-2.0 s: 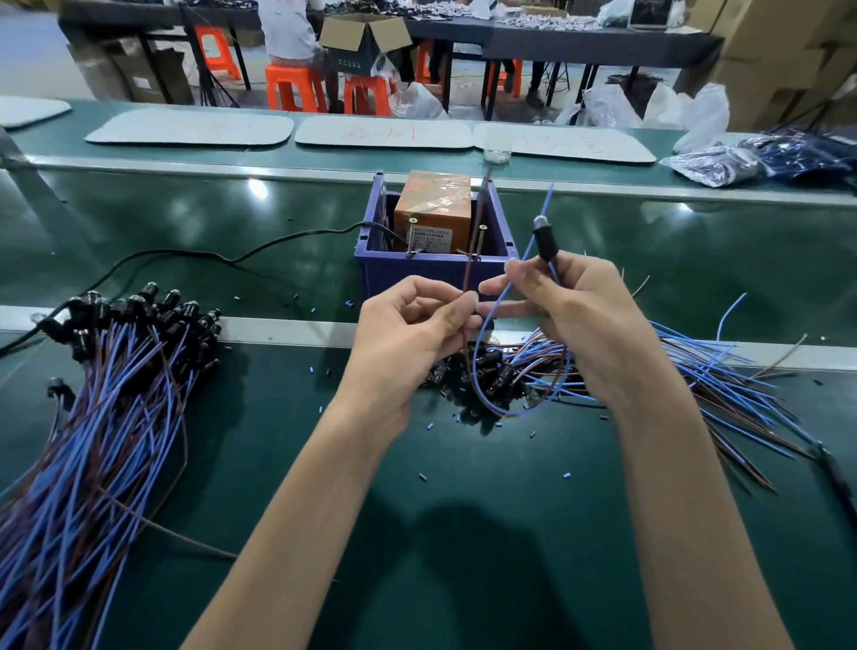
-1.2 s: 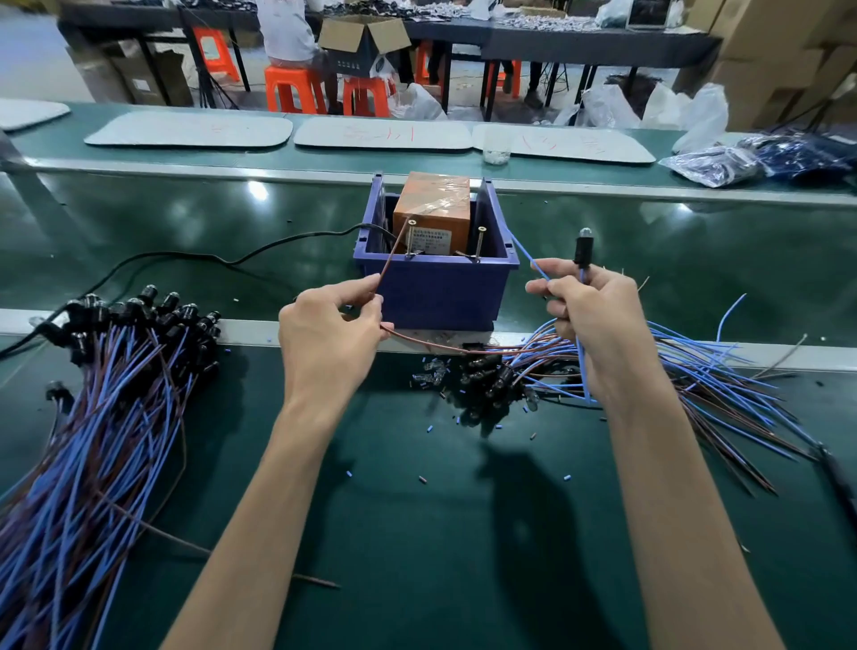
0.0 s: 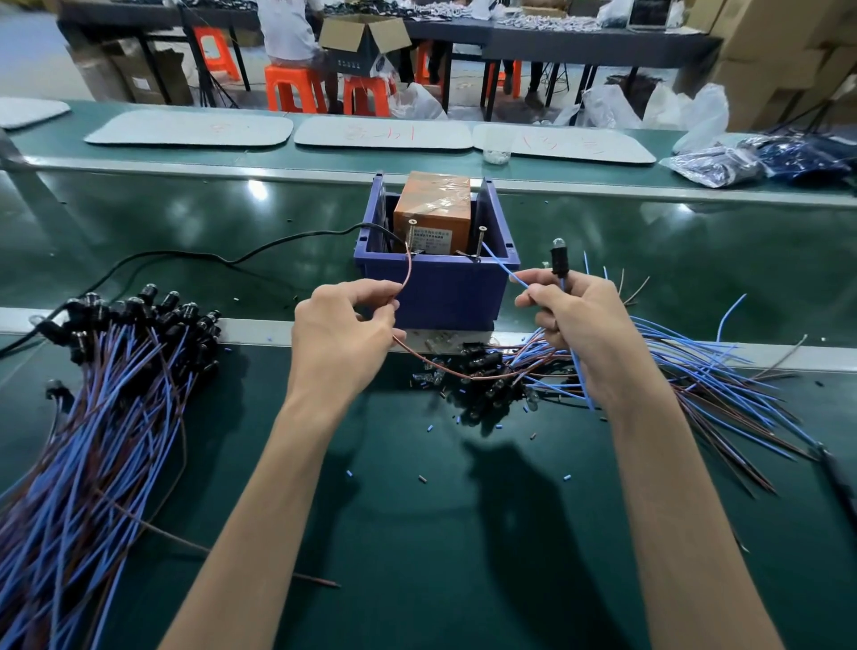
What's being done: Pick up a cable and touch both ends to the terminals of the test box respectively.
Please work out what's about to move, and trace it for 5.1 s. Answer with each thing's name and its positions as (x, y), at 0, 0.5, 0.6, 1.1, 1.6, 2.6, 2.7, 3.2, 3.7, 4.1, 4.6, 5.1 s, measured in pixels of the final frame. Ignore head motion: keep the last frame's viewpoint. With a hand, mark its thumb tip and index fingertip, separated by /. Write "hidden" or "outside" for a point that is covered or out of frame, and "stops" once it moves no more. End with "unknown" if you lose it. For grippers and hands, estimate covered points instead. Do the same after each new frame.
blue and brown cable with black bulb socket: (560, 261) (561, 263) (561, 264) (560, 263) (565, 255) (532, 282) (510, 342) hidden hidden hidden hidden hidden
blue and brown cable with black bulb socket: hidden hidden hidden hidden hidden hidden hidden (267, 345) (518, 288) (622, 228) (588, 237) (509, 276)
left hand: (392, 305)/(409, 285) (392, 306)/(406, 287) (393, 307)/(406, 287) (392, 307)/(410, 290) (381, 340)/(404, 345) (244, 360)/(234, 333) (244, 365)/(241, 336) (267, 347)/(277, 325) (504, 293)/(490, 275) (401, 274)/(447, 289) (411, 273)/(422, 265) (465, 349)/(473, 352)
right hand: (532, 291)/(512, 280) (531, 294)/(515, 283) (532, 296)/(513, 284) (528, 297)/(513, 284) (537, 254)/(494, 296) (552, 271)/(543, 251) (515, 336)/(515, 326) (509, 326)/(497, 316) (463, 312)/(449, 308) (582, 217)/(526, 261) (527, 255)/(512, 283) (468, 319)/(467, 332)

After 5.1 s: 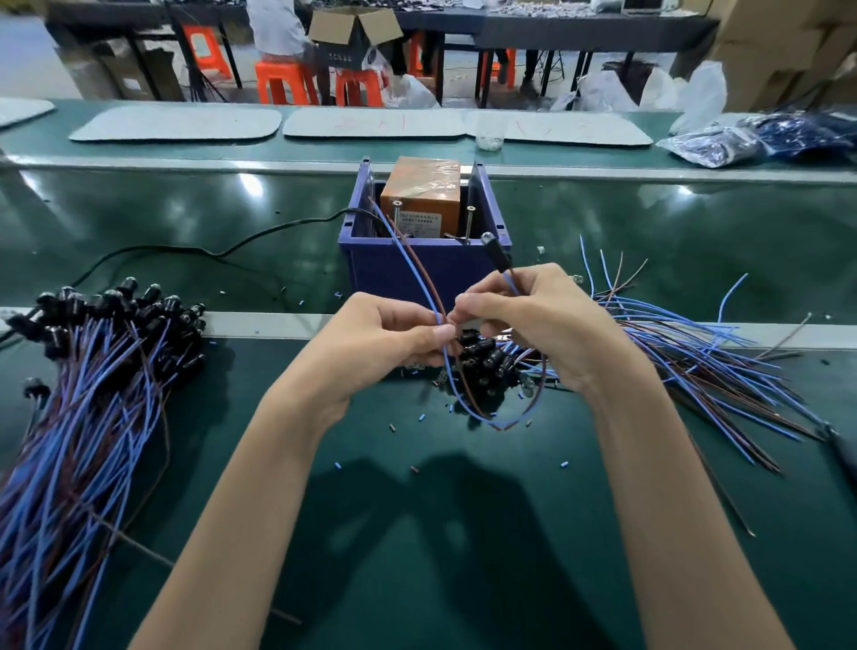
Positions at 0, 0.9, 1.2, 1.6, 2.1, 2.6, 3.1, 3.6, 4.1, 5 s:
blue and brown cable with black bulb socket: (497, 255) (483, 272) (463, 275) (445, 292) (526, 245) (525, 255) (527, 252) (530, 251) (531, 251) (562, 205)
left hand: (454, 334)/(461, 337) (456, 333)/(432, 317) (445, 333)/(428, 333) (421, 348)/(430, 330) (366, 291)/(365, 268) (369, 287)/(380, 264) (374, 291)/(383, 270) (369, 289)/(389, 271) (368, 290)/(387, 269) (332, 335)/(344, 337)
right hand: (456, 302)/(455, 316) (441, 304)/(450, 325) (422, 306)/(432, 330) (421, 325)/(433, 338) (518, 266)/(499, 263) (512, 278)/(496, 257) (513, 276)/(496, 255) (518, 278)/(496, 262) (520, 280)/(509, 275) (533, 216)/(521, 216)

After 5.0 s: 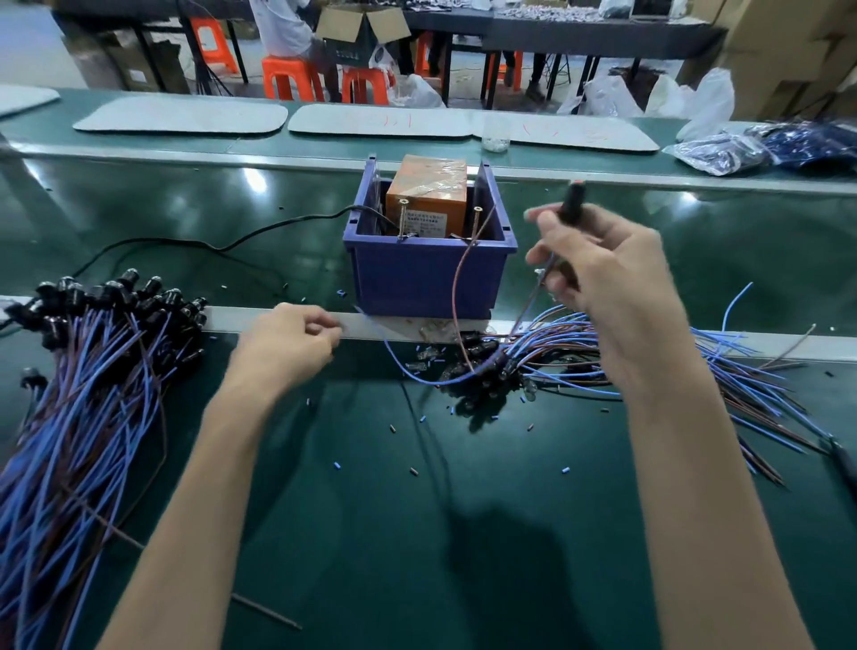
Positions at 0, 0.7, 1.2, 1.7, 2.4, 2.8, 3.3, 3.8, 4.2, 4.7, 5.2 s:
blue and brown cable with black bulb socket: (572, 205) (533, 272) hidden hidden hidden hidden hidden hidden hidden hidden hidden
blue and brown cable with black bulb socket: hidden hidden hidden hidden (557, 241) (610, 207) (626, 205) (537, 231) (578, 223) (569, 236) (574, 233)
left hand: (334, 331)/(346, 334) (222, 364)/(223, 332) (215, 358)/(227, 329) (396, 264)/(419, 229) (425, 305)/(464, 318) (327, 281)/(344, 269) (432, 256)/(426, 252) (480, 294)/(474, 298) (410, 267)/(404, 252) (364, 272)/(372, 243) (380, 277)/(390, 261)
right hand: (542, 216)/(529, 215) (547, 271)/(529, 254) (511, 330)/(494, 309) (375, 354)/(369, 328) (500, 225)/(453, 275) (554, 202)/(506, 258) (562, 209)/(529, 232) (469, 261)/(463, 283) (529, 236)/(523, 232) (544, 269)/(526, 280) (544, 271)/(525, 248)

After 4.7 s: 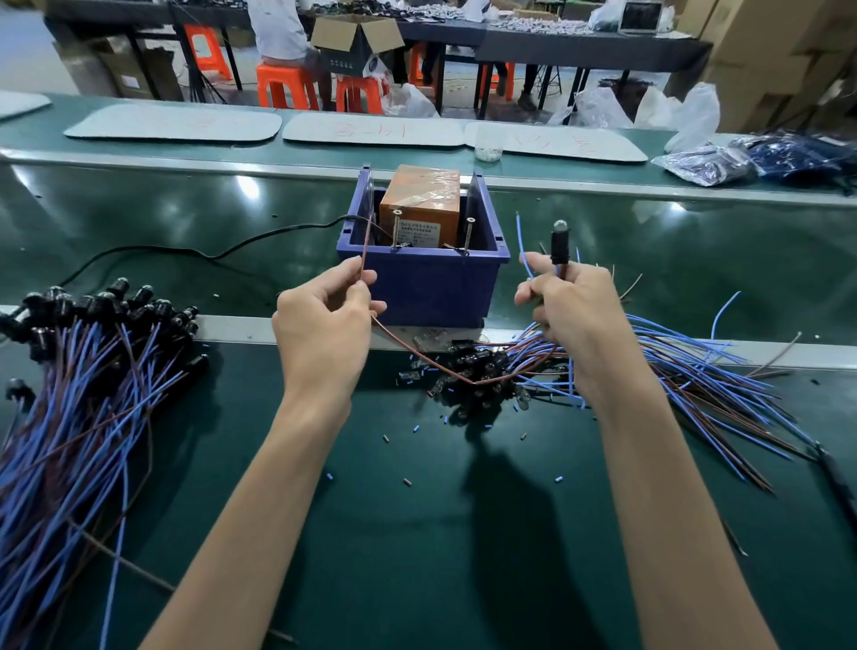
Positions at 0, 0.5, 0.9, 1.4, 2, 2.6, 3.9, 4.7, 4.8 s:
blue and brown cable with black bulb socket: (560, 247) (565, 244) (557, 247) (556, 246) (554, 247) (554, 247) (666, 194) hidden hidden
blue and brown cable with black bulb socket: hidden hidden hidden hidden hidden hidden hidden (330, 288) (383, 266)
left hand: (356, 282)/(365, 253) (373, 287)/(383, 271) (369, 294)/(368, 269) (377, 297)/(385, 266) (383, 299)/(397, 269) (382, 299)/(396, 270) (225, 365)/(227, 334) (335, 294)/(346, 283) (385, 278)/(398, 259)
right hand: (535, 279)/(517, 290) (535, 281)/(517, 259) (527, 277)/(506, 267) (526, 276)/(502, 263) (522, 284)/(497, 272) (524, 279)/(497, 271) (643, 155)/(612, 160) (493, 322)/(470, 306) (454, 329)/(437, 299)

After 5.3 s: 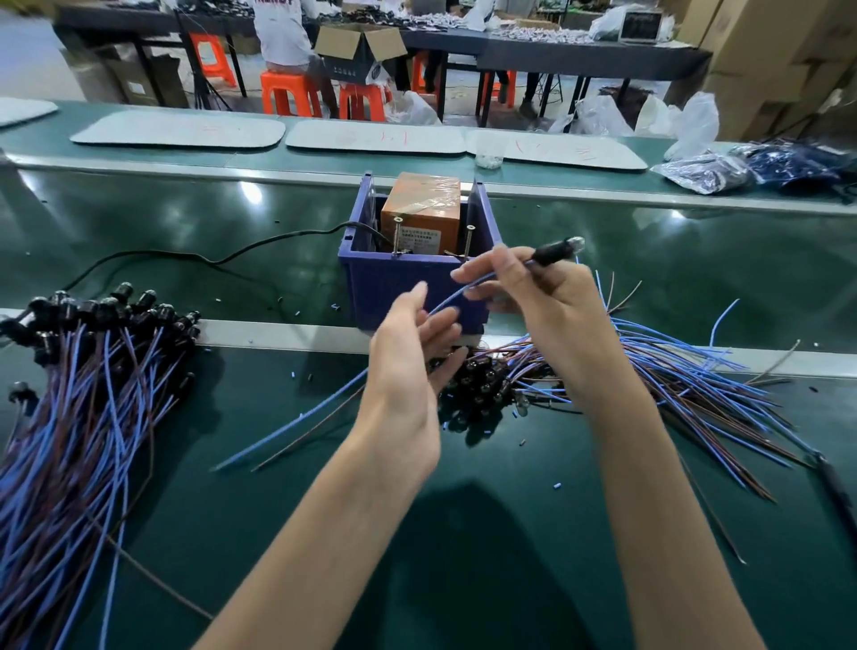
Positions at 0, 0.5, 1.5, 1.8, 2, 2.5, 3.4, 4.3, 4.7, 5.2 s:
blue and brown cable with black bulb socket: (553, 252) (614, 213) (516, 275) (504, 275) (501, 277) (584, 248) (567, 268) stops
left hand: (426, 284)/(450, 299) (313, 294)/(328, 281) (431, 288)/(434, 259) (428, 282)/(437, 257) (433, 286)/(445, 263) (378, 281)/(369, 239) (360, 307)/(378, 282) (356, 304)/(385, 285) (357, 301)/(387, 285) (362, 298)/(399, 283)
right hand: (491, 253)/(463, 279) (568, 206)/(529, 280) (433, 335)/(438, 334) (431, 333)/(432, 332) (427, 337)/(423, 340) (508, 265)/(505, 259) (514, 296)/(495, 274) (504, 288)/(480, 284) stops

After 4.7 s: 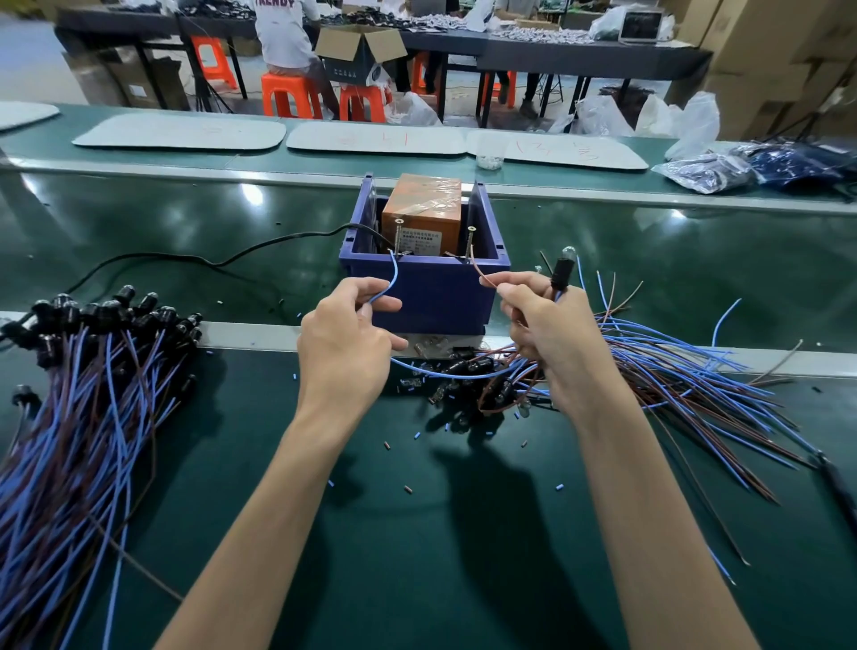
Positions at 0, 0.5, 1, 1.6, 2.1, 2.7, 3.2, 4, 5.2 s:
blue and brown cable with black bulb socket: (562, 273) (563, 273) (564, 271) (564, 273) (565, 274) (597, 265) (686, 262) (514, 351) hidden
left hand: (358, 303)/(388, 287) (363, 300)/(400, 285) (351, 298)/(375, 275) (336, 302)/(363, 265) (338, 303)/(360, 263) (340, 332)/(369, 336) (238, 373)/(222, 347) (224, 390)/(240, 370) (460, 299)/(460, 274)
right hand: (503, 291)/(480, 284) (502, 291)/(478, 285) (504, 291)/(482, 285) (507, 293)/(485, 287) (505, 291)/(491, 289) (551, 237)/(491, 305) (647, 221)/(607, 239) (521, 349)/(509, 334) (441, 314)/(421, 315)

